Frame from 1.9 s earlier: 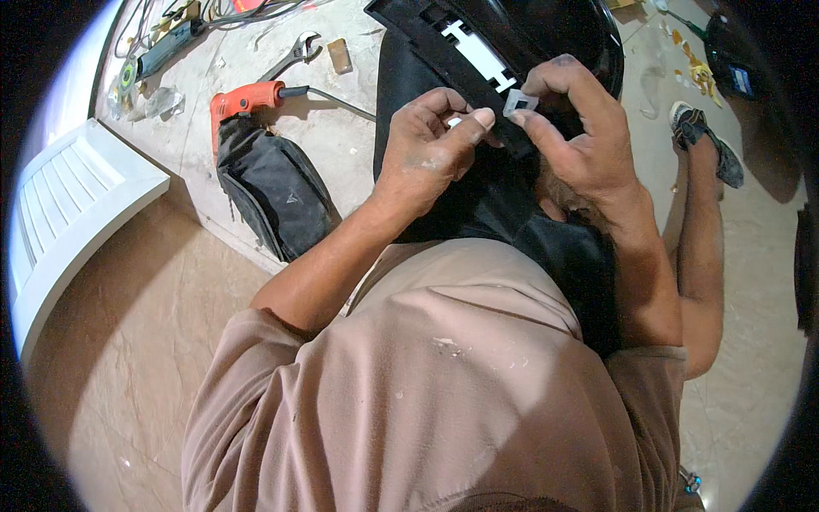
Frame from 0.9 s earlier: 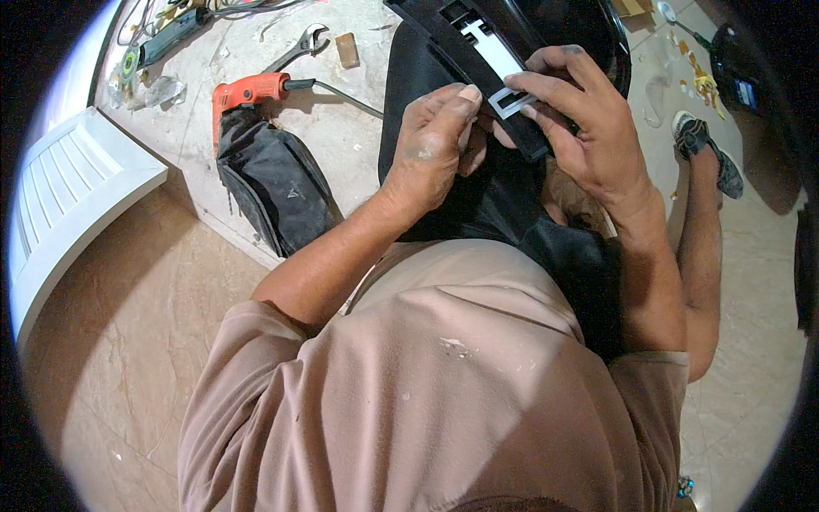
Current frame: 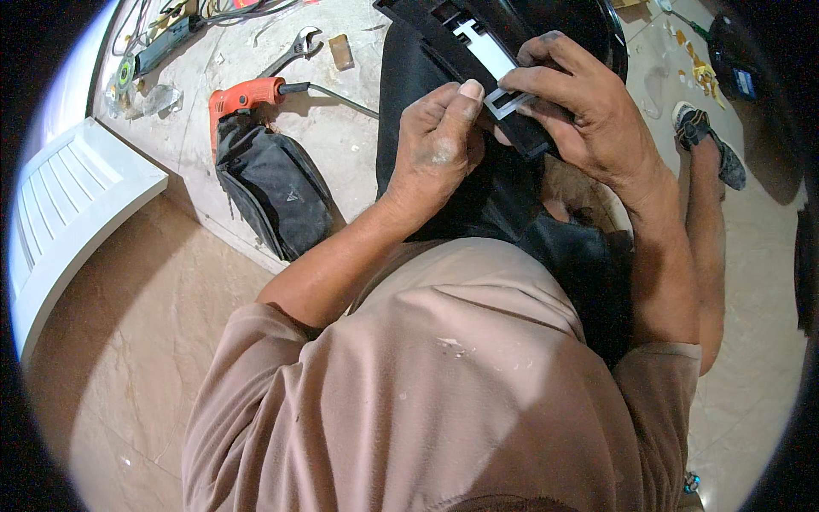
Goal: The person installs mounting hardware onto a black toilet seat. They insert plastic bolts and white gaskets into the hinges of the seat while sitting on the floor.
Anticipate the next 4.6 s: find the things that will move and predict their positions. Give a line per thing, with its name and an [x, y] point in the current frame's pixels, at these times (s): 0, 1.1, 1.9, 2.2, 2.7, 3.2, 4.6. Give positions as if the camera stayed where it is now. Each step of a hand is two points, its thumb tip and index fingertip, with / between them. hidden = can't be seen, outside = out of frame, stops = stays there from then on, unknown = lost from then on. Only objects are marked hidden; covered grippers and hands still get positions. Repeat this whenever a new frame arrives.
black toilet seat: [537, 20] [543, 19] [541, 19] [544, 24] [553, 27] [561, 20] [542, 19]
white slotted rectangular plate: [508, 101] [513, 97] [511, 99] [508, 103] [511, 104] [484, 74] [607, 110]
left hand: [482, 87]/[493, 126] [468, 81]/[494, 125] [470, 81]/[491, 123] [475, 83]/[479, 122] [484, 86]/[500, 129] [438, 79]/[465, 101] outside
right hand: [531, 104]/[507, 80] [540, 97]/[515, 70] [540, 110]/[509, 63] [539, 104]/[512, 81] [549, 105]/[527, 87] [496, 105]/[518, 66] [618, 98]/[615, 108]

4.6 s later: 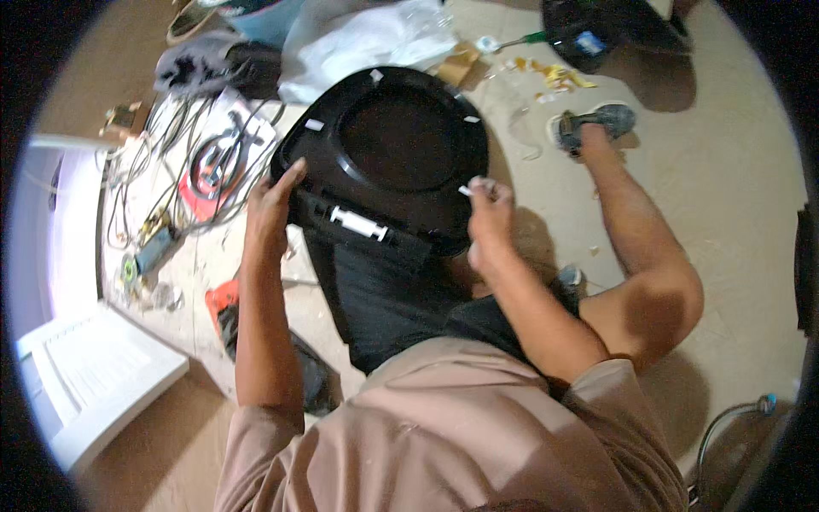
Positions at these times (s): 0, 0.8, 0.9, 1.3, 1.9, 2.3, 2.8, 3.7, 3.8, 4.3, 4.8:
black toilet seat: [386, 161] [484, 126] [482, 128] [479, 138] [494, 157] [497, 161] [497, 161] [490, 154] stops
white slotted rectangular plate: [476, 191] [561, 153] [558, 156] [556, 162] [470, 195] [472, 192] [474, 188] [473, 180] [472, 181] [469, 177] [475, 182]
left hand: [299, 163]/[302, 169] [427, 143]/[425, 143] [420, 147]/[425, 154] [429, 165]/[438, 177] [437, 155]/[441, 174] [441, 154]/[446, 173] [445, 155]/[451, 172] [443, 143]/[450, 160] [443, 143]/[450, 160] [440, 141]/[446, 162] [437, 139]/[444, 161]
right hand: [475, 177]/[485, 182] [551, 153]/[563, 148] [549, 155]/[561, 153] [543, 156]/[553, 159] [473, 211]/[477, 178] [474, 206]/[480, 182] [476, 200]/[480, 189] [474, 198]/[479, 187] [472, 197]/[478, 185] [468, 193]/[473, 185] [475, 199]/[480, 191]

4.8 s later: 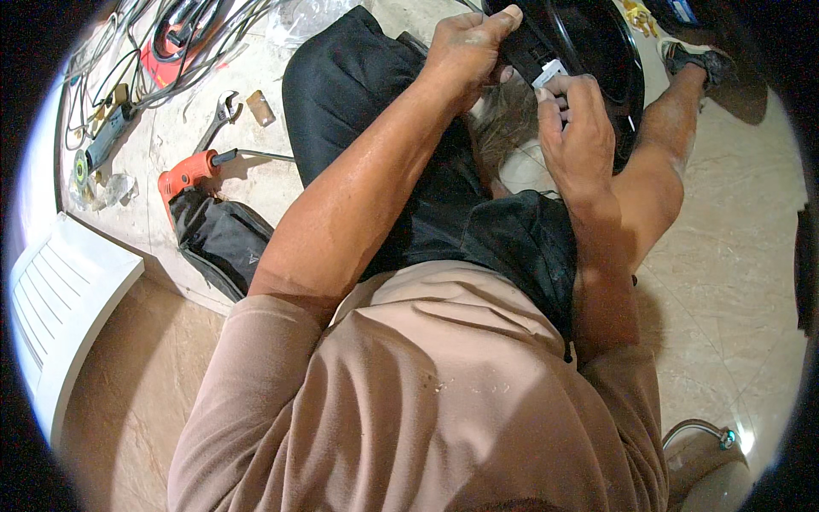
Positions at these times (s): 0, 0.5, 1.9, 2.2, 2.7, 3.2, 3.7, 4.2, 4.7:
black toilet seat: [573, 51] [573, 53] [623, 81] [631, 76] [629, 57] [632, 51] [628, 48] [637, 54] [635, 46]
white slotted rectangular plate: [549, 77] [545, 73] [530, 62] [539, 64] [510, 61] [508, 60] [488, 57] [500, 56] [499, 48]
left hand: [514, 9]/[513, 37] [514, 9]/[511, 38] [484, 5]/[491, 29] [487, 3]/[494, 24] [469, 11]/[475, 30] [470, 12]/[477, 35] [464, 24]/[460, 42] stops
right hand: [543, 95]/[552, 89] [548, 94]/[547, 77] [539, 89]/[543, 76] [567, 76]/[587, 51] [523, 73]/[538, 65] [520, 71]/[530, 55] [507, 69]/[492, 54] [510, 69]/[494, 58] [510, 71]/[496, 60]

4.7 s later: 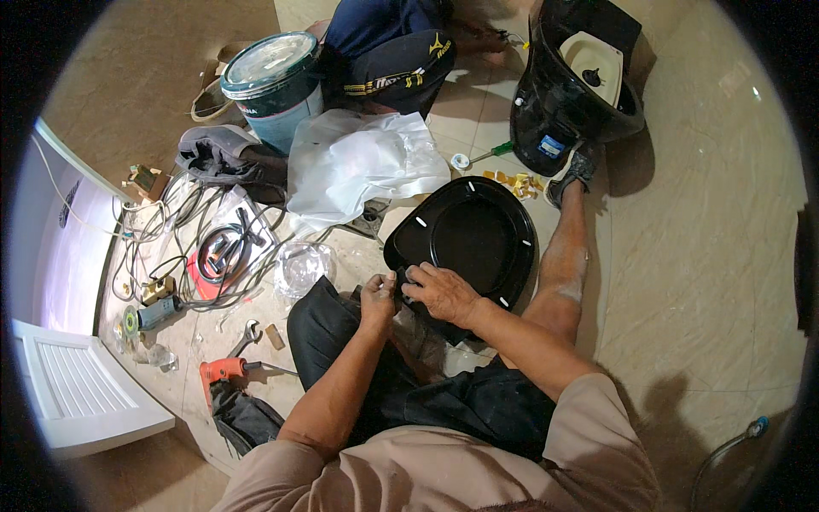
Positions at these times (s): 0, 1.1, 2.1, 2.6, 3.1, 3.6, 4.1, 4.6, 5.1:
white slotted rectangular plate: [411, 284] hidden [417, 290] [431, 280] [416, 288] [415, 284] [411, 283] [426, 290] [432, 292]
white plastic bolt: hidden hidden hidden [404, 288] [419, 294] [430, 297] [430, 281] [440, 278] [439, 279]
left hand: [392, 270]/[394, 283] [394, 270]/[397, 284] [393, 269]/[387, 277] [404, 291]/[394, 269] [415, 295]/[414, 291] [413, 289]/[415, 286] [407, 286]/[411, 286] [418, 294]/[417, 289] [421, 295]/[420, 290]
right hand: [422, 297]/[411, 293] [424, 298]/[411, 291] [421, 289]/[415, 277] [440, 280]/[438, 272] [432, 281]/[431, 278] [428, 285]/[429, 290] [436, 284]/[432, 275] [444, 273]/[438, 266] [447, 272]/[444, 269]

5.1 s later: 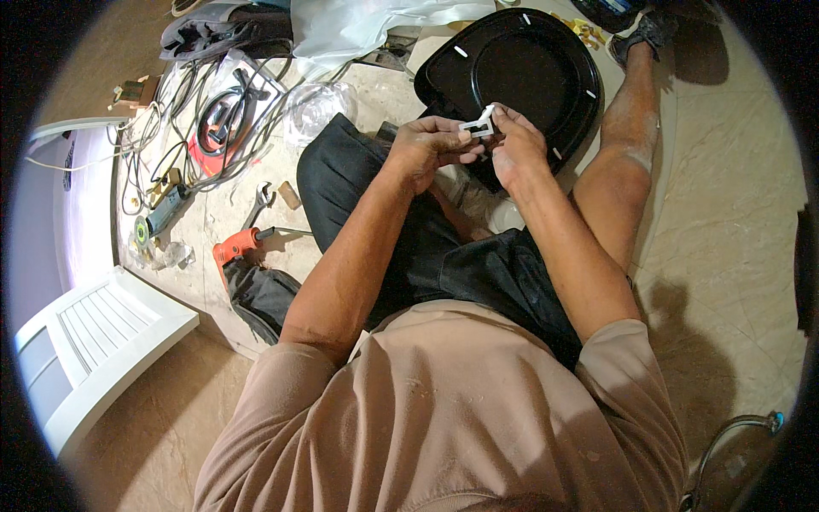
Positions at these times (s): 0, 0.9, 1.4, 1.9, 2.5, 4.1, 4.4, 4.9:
white plastic bolt: [486, 115] [471, 131] [474, 131] [469, 129] [482, 137] [470, 130] stops
right hand: [496, 107]/[491, 104] [467, 137]/[479, 119] [469, 141]/[473, 138] [471, 137]/[472, 134] [486, 132]/[484, 130] [481, 119]/[486, 117] [486, 126]/[486, 113] [486, 128]/[471, 112]

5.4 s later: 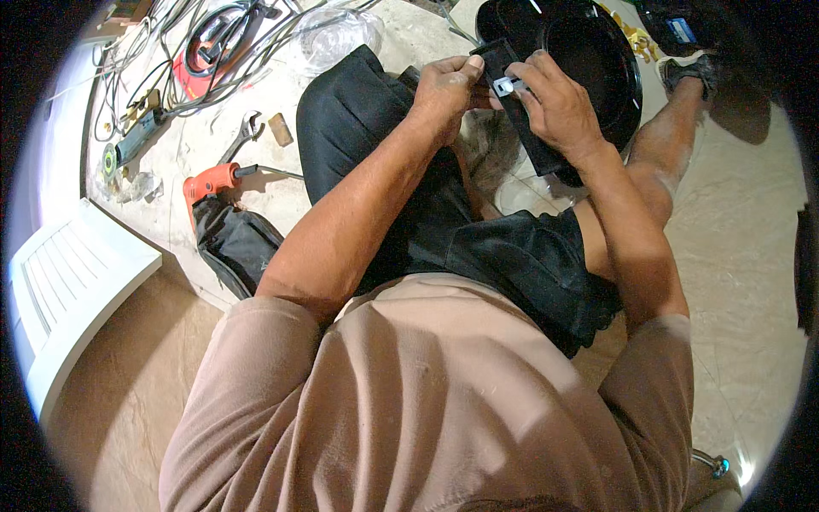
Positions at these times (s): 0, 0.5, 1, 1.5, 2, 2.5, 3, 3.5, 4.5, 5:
black toilet seat: [561, 79] [561, 77] [559, 81] [561, 82] [560, 80] [558, 79] [562, 75] [572, 68] stops
white slotted rectangular plate: [507, 86] [503, 81] [496, 83] [494, 78] [492, 78] [491, 77] [492, 77] [485, 79] stops
white plastic bolt: [507, 87] [498, 85] [492, 87] [488, 82] [486, 82] [485, 80] [487, 81] [478, 82] [472, 82] [471, 81]
left hand: [480, 59]/[493, 72] [495, 75]/[473, 38] [501, 93]/[478, 41] [504, 93]/[478, 42] [498, 88]/[477, 36] [497, 92]/[473, 34] [487, 92]/[457, 37] [480, 89]/[464, 41] [477, 81]/[459, 42] [472, 81]/[456, 43]
right hand: [523, 89]/[514, 70] [519, 88]/[526, 75] [519, 93]/[517, 77] [517, 87]/[517, 78] [515, 88]/[516, 78] [513, 84]/[514, 76] [512, 88]/[503, 63] [514, 89]/[492, 71] [506, 91]/[488, 74] [500, 84]/[488, 65]

